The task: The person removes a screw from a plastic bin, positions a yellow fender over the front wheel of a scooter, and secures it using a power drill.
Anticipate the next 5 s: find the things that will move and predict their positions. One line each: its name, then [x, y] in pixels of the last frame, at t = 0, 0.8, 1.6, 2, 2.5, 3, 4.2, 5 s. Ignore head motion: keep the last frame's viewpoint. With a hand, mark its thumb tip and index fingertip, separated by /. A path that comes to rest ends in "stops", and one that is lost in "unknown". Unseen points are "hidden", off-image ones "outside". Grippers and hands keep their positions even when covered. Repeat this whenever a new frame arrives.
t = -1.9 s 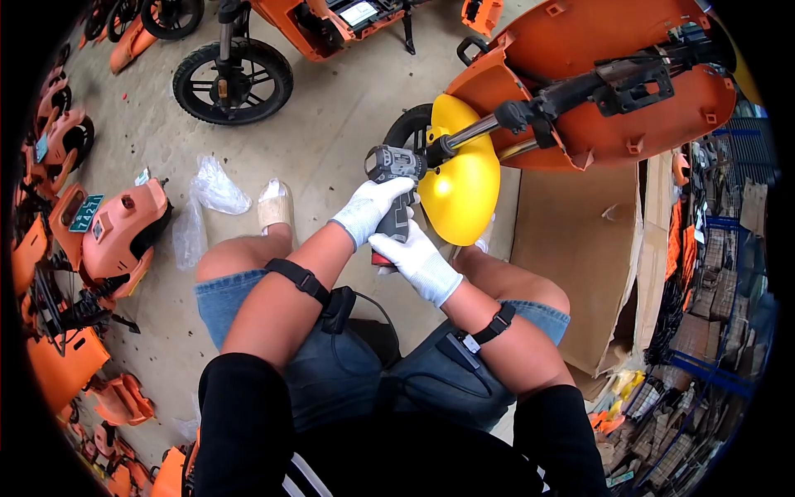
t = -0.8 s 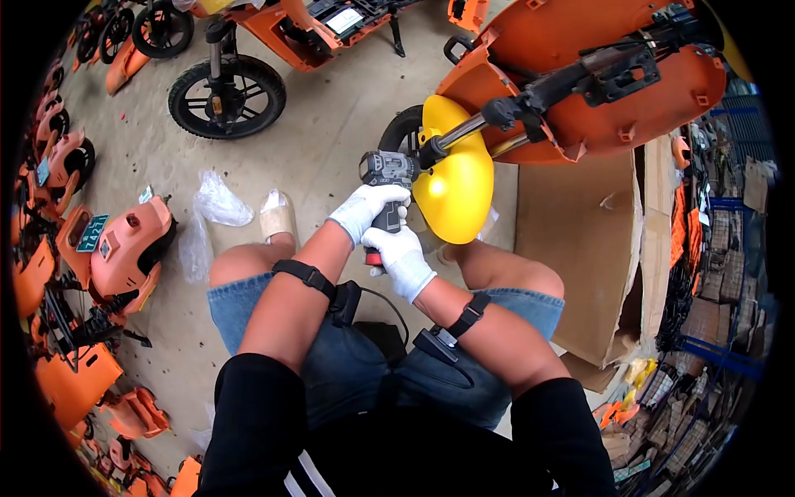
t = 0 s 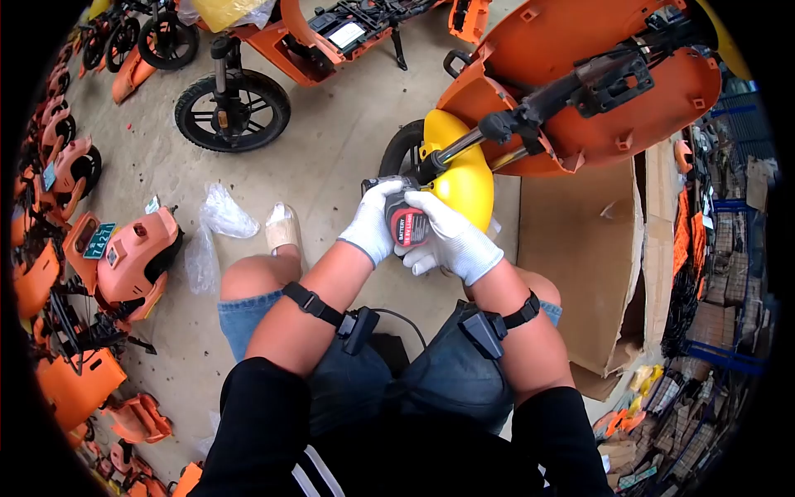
cordless power drill: [400, 211] [409, 211] [386, 181] [386, 182] [384, 182] [377, 179] [389, 176] [315, 198]
left hand: [399, 176]/[414, 182] [407, 176]/[421, 186] [399, 168]/[398, 170] [399, 169]/[399, 170] [399, 168]/[404, 171] [392, 156]/[398, 160] [408, 163]/[410, 170] [319, 168]/[328, 171]
right hand: [412, 191]/[399, 216] [536, 162]/[504, 178] [368, 230]/[374, 222] [369, 228]/[375, 220] [362, 215]/[369, 209] [366, 182]/[366, 188] [374, 200]/[376, 202] [413, 264]/[423, 246]

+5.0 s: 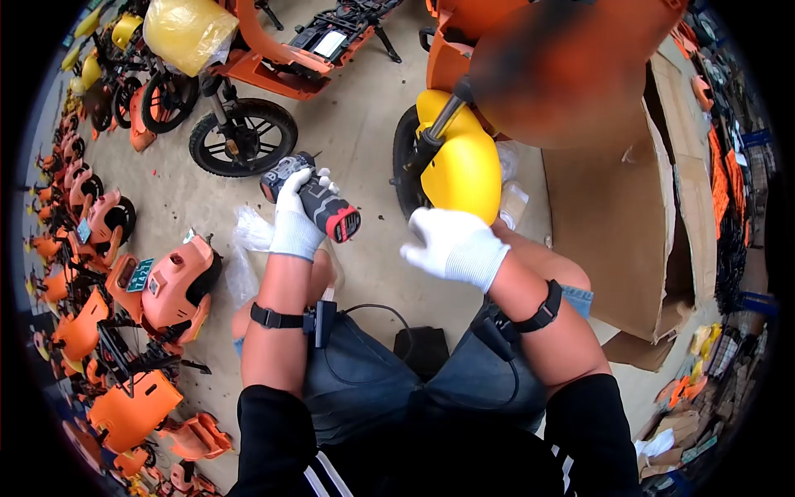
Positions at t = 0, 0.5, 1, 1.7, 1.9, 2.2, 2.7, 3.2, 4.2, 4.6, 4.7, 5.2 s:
cordless power drill: [312, 196] [318, 269] [311, 269] [317, 269] [295, 278] [242, 286] [231, 324] [225, 339] [214, 328] [190, 338] [184, 338] [206, 317]
yellow front fender: [462, 165] [460, 167] [456, 166] [430, 150] [428, 155] [432, 160] stops
left hand: [308, 168]/[319, 170] [314, 241]/[325, 239] [310, 246]/[320, 245] [316, 245]/[326, 246] [286, 254]/[296, 253] [226, 267]/[233, 266] [214, 309]/[218, 310] [211, 327]/[216, 324] [200, 314]/[205, 310] [172, 326]/[177, 318] [168, 325]/[174, 317] [198, 306]/[206, 298]
right hand: [409, 241]/[421, 223] [484, 224]/[507, 180] [471, 216]/[489, 185] [414, 201]/[429, 164] [400, 218]/[414, 186] [317, 273]/[333, 239] [237, 339]/[240, 308] [212, 315]/[220, 297] [193, 268]/[195, 257] [205, 276]/[216, 265] [220, 295]/[231, 284] [346, 361]/[351, 355]

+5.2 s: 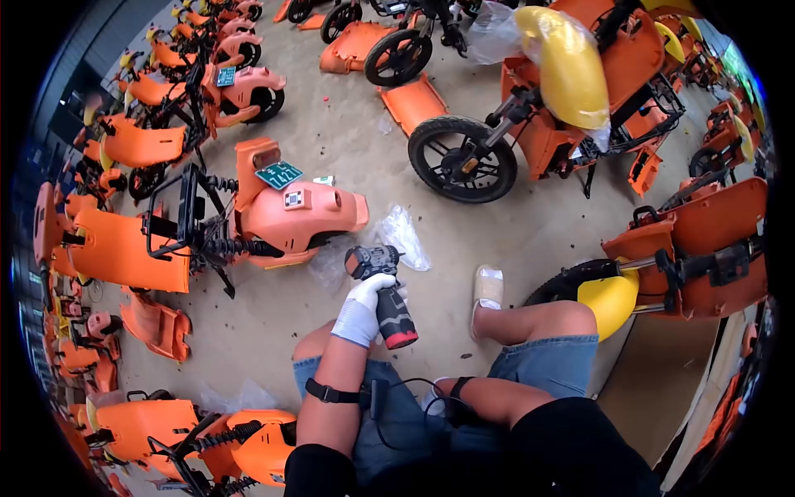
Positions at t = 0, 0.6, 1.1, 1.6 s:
cordless power drill: [384, 292] [396, 247] [389, 244] [365, 196]
left hand: [389, 277]/[396, 276] [406, 231]/[407, 231] [393, 225]/[397, 223] [372, 177]/[375, 181]
right hand: [433, 401]/[435, 399] [430, 397]/[430, 397] [436, 381]/[436, 382] [432, 355]/[431, 355]

